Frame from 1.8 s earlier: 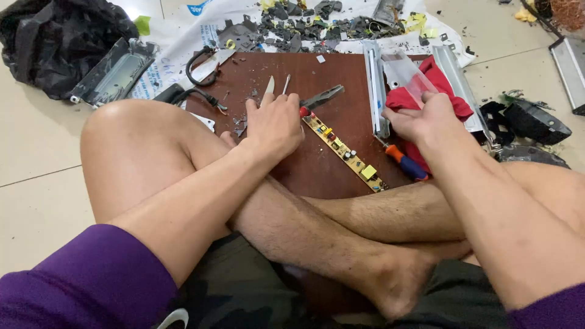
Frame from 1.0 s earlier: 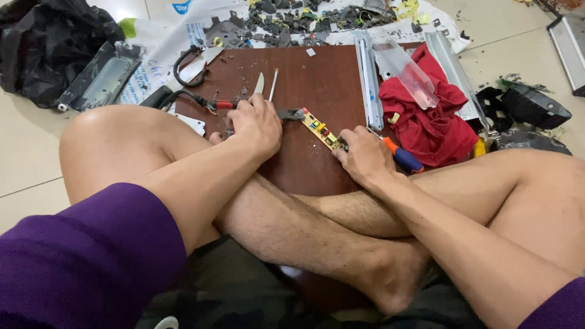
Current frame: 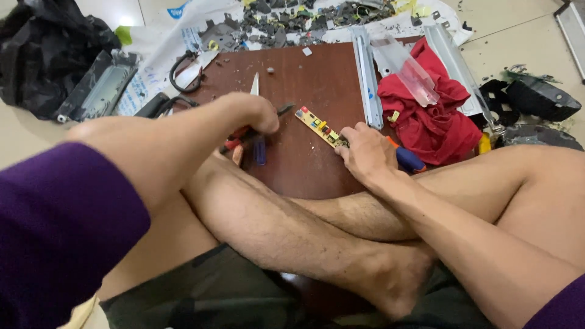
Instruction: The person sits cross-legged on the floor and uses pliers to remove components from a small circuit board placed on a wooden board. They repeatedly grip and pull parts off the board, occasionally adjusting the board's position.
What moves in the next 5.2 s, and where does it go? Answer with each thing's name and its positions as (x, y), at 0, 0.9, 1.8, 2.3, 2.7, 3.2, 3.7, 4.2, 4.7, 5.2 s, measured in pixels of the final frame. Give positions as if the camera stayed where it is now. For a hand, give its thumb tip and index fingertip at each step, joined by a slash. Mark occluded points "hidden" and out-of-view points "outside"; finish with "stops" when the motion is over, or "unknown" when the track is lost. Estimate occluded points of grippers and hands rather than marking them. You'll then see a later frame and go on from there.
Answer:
red-handled pliers: (259, 129) (264, 119) (260, 109) (259, 113) (263, 114) (272, 114) (276, 128) (281, 143) (297, 132) (286, 91)
left hand: (263, 136)/(257, 135) (259, 115)/(252, 109) (254, 105)/(250, 105) (253, 115)/(248, 109) (261, 115)/(254, 105) (272, 115)/(261, 113) (295, 142)/(286, 136) (295, 133)/(289, 147) (312, 119)/(313, 126) (281, 103)/(273, 104)

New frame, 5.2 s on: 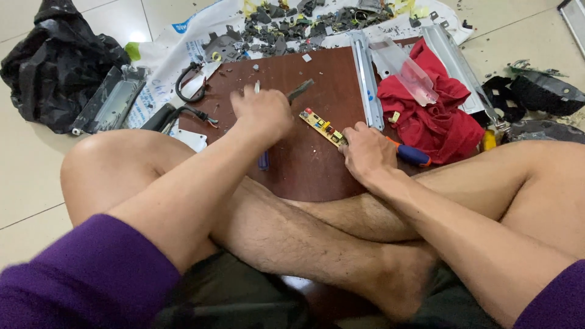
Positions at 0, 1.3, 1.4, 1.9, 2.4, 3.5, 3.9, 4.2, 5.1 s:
red-handled pliers: (285, 99) (282, 119) (278, 114) (269, 117) (274, 122) (308, 119) (283, 104) (268, 76) (267, 72)
long yellow circuit board: (341, 142) (341, 143) (340, 143) (341, 148) (342, 147) (351, 155) stops
left hand: (280, 110)/(273, 111) (275, 130)/(272, 133) (270, 115)/(265, 117) (259, 117)/(256, 110) (269, 123)/(259, 121) (298, 134)/(296, 122) (284, 113)/(276, 116) (271, 88)/(263, 91) (260, 84)/(257, 85)
right hand: (341, 145)/(347, 140) (339, 149)/(347, 141) (339, 150)/(346, 141) (340, 153)/(346, 145) (341, 152)/(347, 144) (381, 117)/(370, 125) (385, 93)/(388, 98) (373, 124)/(372, 117) (391, 109)/(388, 102)

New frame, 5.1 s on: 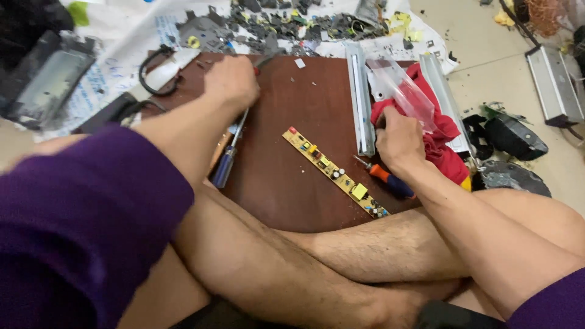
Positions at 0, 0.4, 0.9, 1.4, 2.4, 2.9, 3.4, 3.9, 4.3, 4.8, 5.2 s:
red-handled pliers: (254, 69) (305, 118) (328, 142) (378, 141) (266, 130) (240, 126) (241, 131) (239, 143) (249, 149) (224, 139) (226, 123)
long yellow circuit board: (335, 173) (335, 173) (335, 173) (335, 173) (335, 173) (322, 169) (322, 173) (323, 171) stops
left hand: (245, 82)/(241, 81) (296, 136)/(294, 124) (323, 163)/(318, 152) (376, 167)/(362, 155) (258, 148)/(247, 145) (233, 122)/(230, 124) (241, 127)/(234, 124) (239, 137)/(229, 127) (242, 152)/(235, 148) (224, 157)/(207, 159) (219, 118)/(213, 109)
right hand: (385, 133)/(382, 124) (381, 139)/(378, 129) (394, 141)/(397, 128) (376, 140)/(356, 145) (381, 130)/(387, 109) (330, 162)/(333, 150) (324, 182)/(328, 171) (321, 178)/(328, 168) (313, 177)/(328, 159) (313, 176)/(331, 154) (324, 177)/(327, 164)

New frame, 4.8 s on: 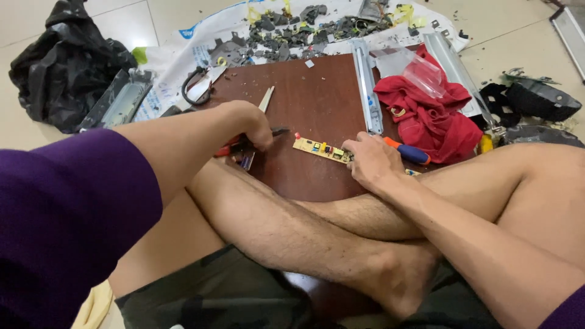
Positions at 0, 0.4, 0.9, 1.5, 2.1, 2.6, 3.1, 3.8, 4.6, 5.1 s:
red-handled pliers: (256, 138) (258, 127) (268, 130) (262, 139) (262, 138) (267, 139) (261, 144) (302, 130) (302, 130) (296, 144)
left hand: (256, 152)/(244, 156) (251, 124)/(246, 118) (264, 127)/(262, 124) (258, 135)/(252, 131) (259, 131)/(255, 131) (262, 133)/(257, 136) (271, 151)/(258, 151) (322, 114)/(318, 132) (293, 145)/(289, 137) (291, 153)/(281, 143)
right hand: (334, 163)/(350, 143) (345, 164)/(347, 152) (337, 164)/(349, 148) (335, 164)/(350, 145) (331, 164)/(350, 143) (333, 164)/(349, 146) (337, 165)/(349, 147) (341, 157)/(350, 141) (392, 109)/(373, 117) (384, 100)/(392, 106)

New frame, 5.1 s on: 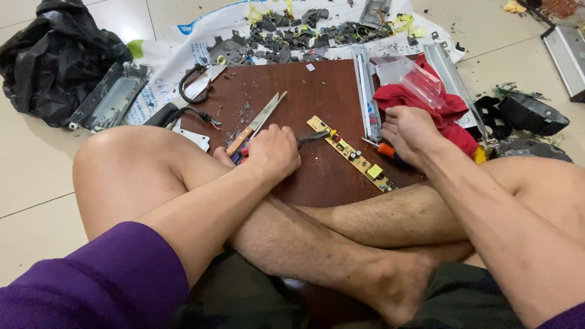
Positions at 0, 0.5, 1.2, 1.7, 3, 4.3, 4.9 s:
red-handled pliers: (294, 143) (298, 131) (303, 133) (307, 134) hidden (303, 145) (305, 154)
long yellow circuit board: (352, 154) (350, 157) (356, 158) (351, 158) (351, 160) (336, 155) (338, 149)
left hand: (290, 153)/(280, 142) (296, 132)/(287, 130) (324, 150)/(311, 153) (302, 140)/(295, 141) (328, 157)/(314, 158) (290, 153)/(288, 145) (301, 154)/(290, 145)
right hand: (386, 104)/(392, 110) (355, 171)/(358, 157) (362, 169)/(365, 155) (356, 169)/(358, 155) (356, 163)/(354, 154) (358, 174)/(361, 165) (346, 173)/(355, 163)

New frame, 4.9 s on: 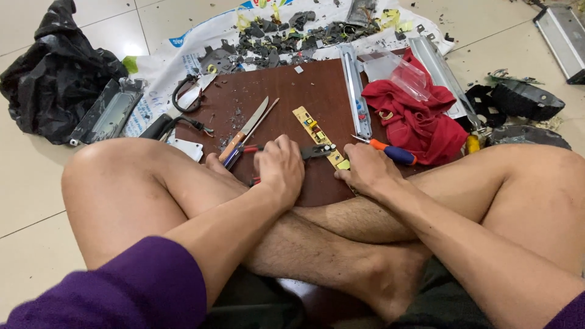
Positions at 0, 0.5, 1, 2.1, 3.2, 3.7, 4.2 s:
red-handled pliers: (298, 155) (301, 157) (299, 157) (305, 133) (307, 160) (303, 138) (302, 159)
left hand: (293, 156)/(283, 147) (302, 162)/(291, 167) (307, 166)/(303, 170) (302, 133)/(300, 125) (318, 158)/(315, 166) (299, 140)/(289, 134) (319, 163)/(312, 162)

